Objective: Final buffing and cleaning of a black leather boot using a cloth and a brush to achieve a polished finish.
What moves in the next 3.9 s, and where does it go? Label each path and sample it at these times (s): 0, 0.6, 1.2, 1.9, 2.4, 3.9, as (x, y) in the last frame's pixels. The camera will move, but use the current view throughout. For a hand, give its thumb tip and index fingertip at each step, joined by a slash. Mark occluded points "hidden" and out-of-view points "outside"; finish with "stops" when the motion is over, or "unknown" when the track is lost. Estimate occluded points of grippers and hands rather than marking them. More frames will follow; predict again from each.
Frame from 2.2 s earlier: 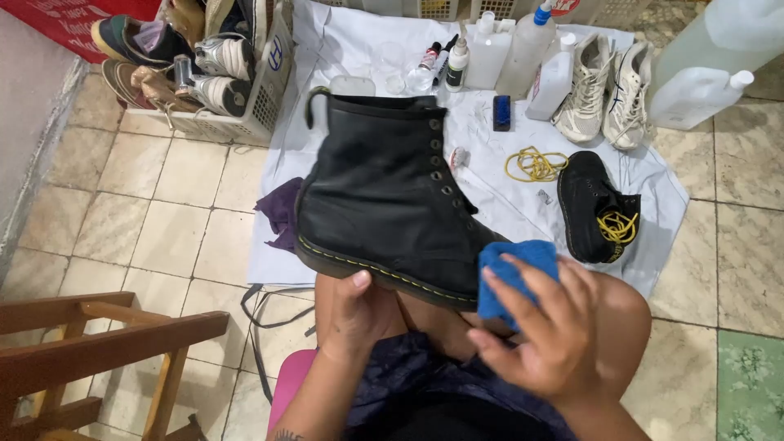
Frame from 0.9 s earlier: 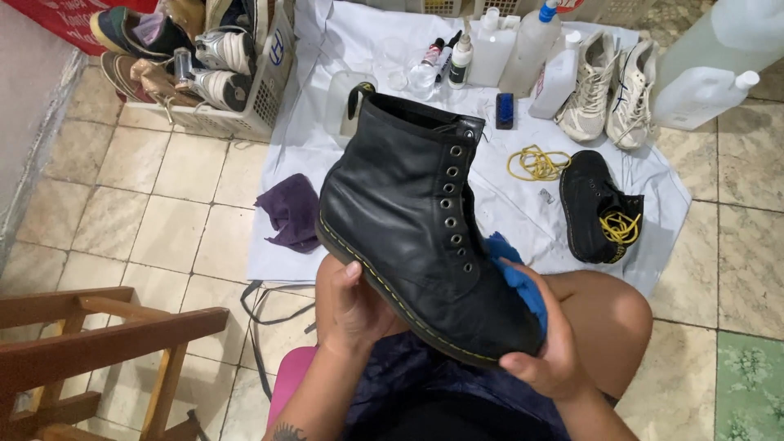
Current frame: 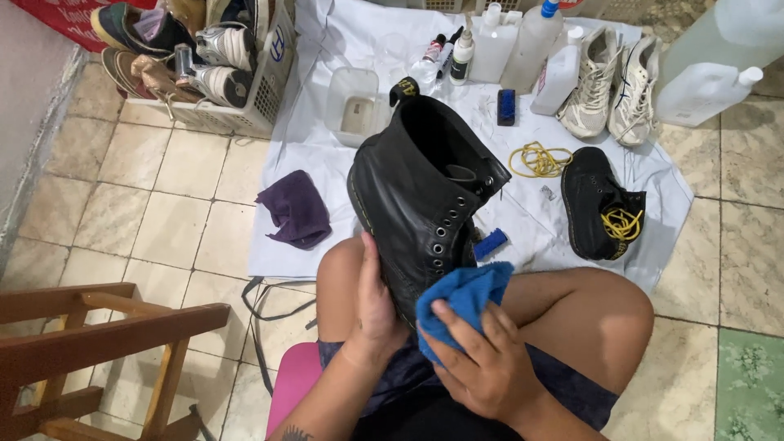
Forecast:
unlaced black leather boot: (419, 218) (449, 216) (457, 199) (417, 234) (398, 243) (390, 251)
blue cloth: (461, 306) (459, 265) (414, 214) (480, 267) (502, 277) (442, 240)
left hand: (365, 234)/(422, 213) (383, 246)/(369, 233) (406, 252)/(428, 226) (366, 231)/(419, 216) (360, 233)/(420, 232) (355, 231)/(398, 229)
right hand: (433, 362)/(423, 332) (424, 311)/(410, 279) (399, 277)/(385, 242) (492, 300)/(477, 266) (529, 296)/(499, 275) (453, 272)/(429, 248)

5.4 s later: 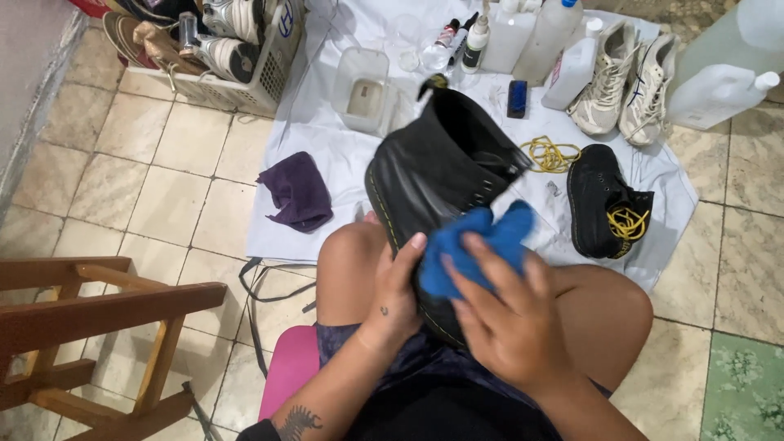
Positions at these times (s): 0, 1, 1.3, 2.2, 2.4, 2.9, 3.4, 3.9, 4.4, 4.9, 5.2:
unlaced black leather boot: (439, 202) (424, 197) (437, 194) (402, 211) (408, 202) (406, 199) (390, 201) (389, 203) (364, 216) (362, 231) (345, 247)
blue cloth: (475, 247) (445, 260) (434, 255) (509, 268) (451, 272) (451, 261) (501, 270) (503, 275) (498, 265) (535, 238) (563, 234)
left hand: (417, 236)/(422, 209) (363, 221)/(401, 202) (363, 213)/(414, 200) (351, 212)/(408, 200) (366, 207)/(418, 197) (361, 209)/(420, 198) (345, 205)/(398, 194) (349, 202)/(399, 195) (333, 219)/(380, 214) (333, 217)/(370, 213) (311, 249)/(341, 239)
right hand: (458, 299)/(447, 260) (436, 307)/(426, 278) (409, 316)/(403, 287) (515, 291)/(519, 269) (440, 318)/(432, 289) (445, 325)/(434, 283) (497, 309)/(497, 274) (511, 314)/(500, 294) (503, 289)/(494, 271) (533, 251)/(533, 231) (476, 237)/(476, 210)

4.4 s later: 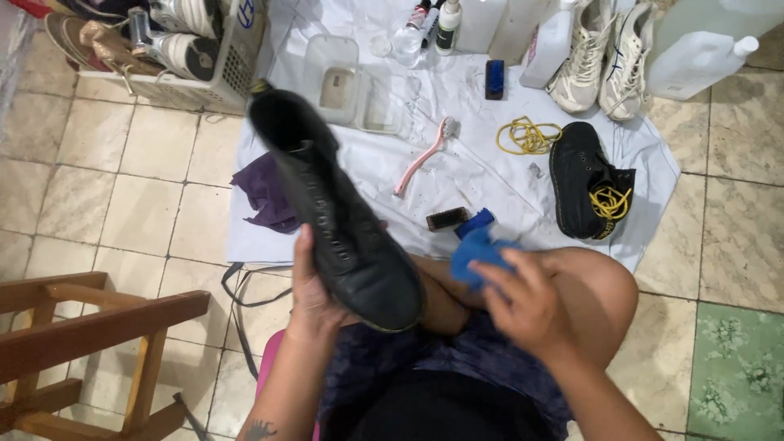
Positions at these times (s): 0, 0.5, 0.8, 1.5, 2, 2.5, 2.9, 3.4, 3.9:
unlaced black leather boot: (337, 218) (333, 236) (323, 249) (314, 250) (326, 255) (324, 250) (333, 256) (335, 249) (311, 233)
blue cloth: (480, 257) (521, 222) (547, 221) stops
wooden shoe brush: (447, 219) (447, 219) (450, 213) (415, 144) (346, 46) (346, 61) (325, 9) (368, 74) (352, 186)
left hand: (303, 224)/(354, 214) (300, 225)/(341, 216) (288, 254)/(319, 240) (284, 256)/(323, 237) (296, 263)/(311, 244) (297, 260)/(311, 241) (302, 263)/(316, 245) (309, 260)/(321, 245) (287, 244)/(311, 225)
right hand: (487, 282)/(476, 264) (519, 236)/(518, 215) (461, 225)/(459, 198) (439, 185)/(450, 170) (382, 96)/(394, 86) (377, 102)/(386, 99) (375, 59)/(386, 56) (414, 91)/(418, 94) (432, 173)/(438, 149)

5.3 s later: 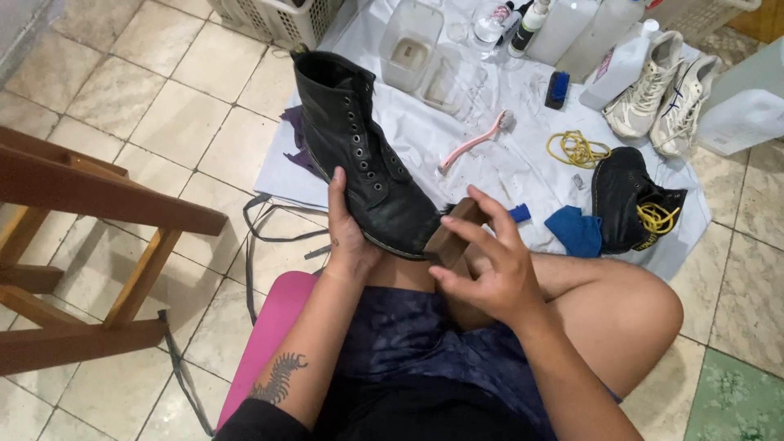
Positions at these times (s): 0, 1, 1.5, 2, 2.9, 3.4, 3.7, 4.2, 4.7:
unlaced black leather boot: (365, 162) (361, 160) (352, 160) (347, 157) (346, 156) (350, 159) (351, 157) stops
wooden shoe brush: (453, 232) (451, 222) (438, 241) (463, 217) (452, 209) (445, 201) (447, 199) (423, 217) (431, 226)
right hand: (428, 273)/(443, 220) (429, 261)/(441, 207) (417, 280)/(427, 229) (431, 248)/(461, 207) (424, 248)/(450, 194) (422, 236)/(440, 179) (425, 231)/(440, 179) (399, 261)/(408, 201) (409, 272)/(417, 215)

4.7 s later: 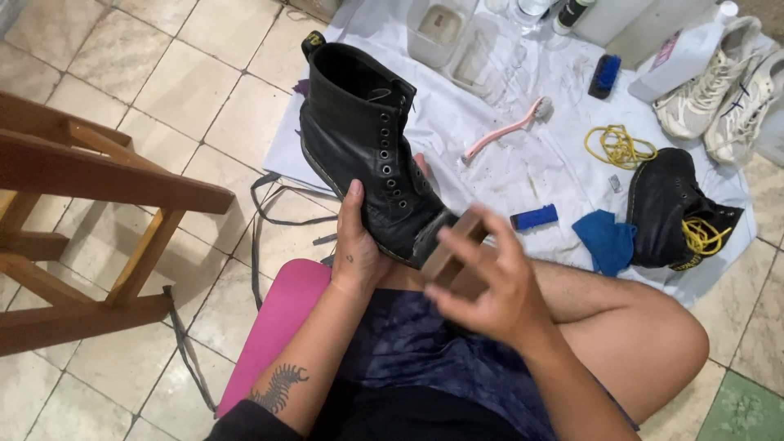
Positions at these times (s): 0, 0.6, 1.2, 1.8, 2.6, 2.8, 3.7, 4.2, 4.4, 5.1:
unlaced black leather boot: (371, 153) (374, 153) (376, 153) (480, 147) (480, 151) (480, 150) (478, 151) (510, 144) (523, 150) (522, 144)
wooden shoe brush: (452, 244) (442, 259) (438, 249) (513, 245) (543, 231) (530, 232) (538, 224) (554, 245) (547, 267) (605, 247)
left hand: (358, 175)/(384, 164) (360, 174)/(383, 163) (372, 175)/(386, 167) (461, 155)/(459, 143) (466, 162)/(461, 160) (462, 157)/(460, 158) (454, 155)/(458, 151) (497, 165)/(483, 162) (532, 171)/(500, 164) (549, 223)/(486, 163)
right hand: (423, 291)/(438, 233) (417, 297)/(428, 249) (410, 289)/(427, 237) (474, 273)/(510, 229) (491, 261)/(546, 222) (490, 255)/(549, 224) (501, 245)/(555, 210) (511, 280)/(575, 232) (505, 304)/(570, 248) (559, 276)/(635, 235)

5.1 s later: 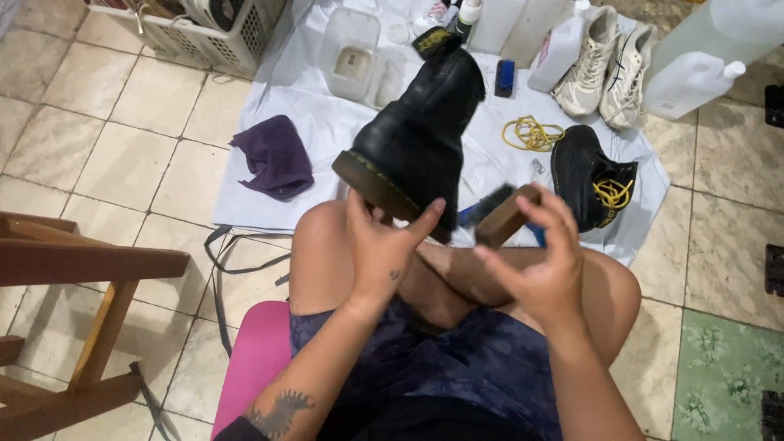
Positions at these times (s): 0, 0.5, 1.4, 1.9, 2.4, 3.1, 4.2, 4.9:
unlaced black leather boot: (414, 145) (422, 154) (445, 156) (440, 164) (435, 160) stops
wooden shoe brush: (505, 214) (491, 192) (472, 186) (472, 194) (464, 196) (461, 190) (458, 189) (456, 183)
left hand: (453, 205)/(392, 168) (443, 188)/(403, 180) (457, 193)/(409, 172) (438, 212)/(398, 191) (443, 207)/(388, 178) (437, 215)/(381, 174) stops
right hand: (477, 250)/(523, 199) (485, 197)/(502, 183) (471, 185)/(475, 175) (464, 193)/(470, 185) (455, 199)/(466, 189) (444, 196)/(464, 176) (450, 197)/(466, 174) (444, 194)/(464, 167)

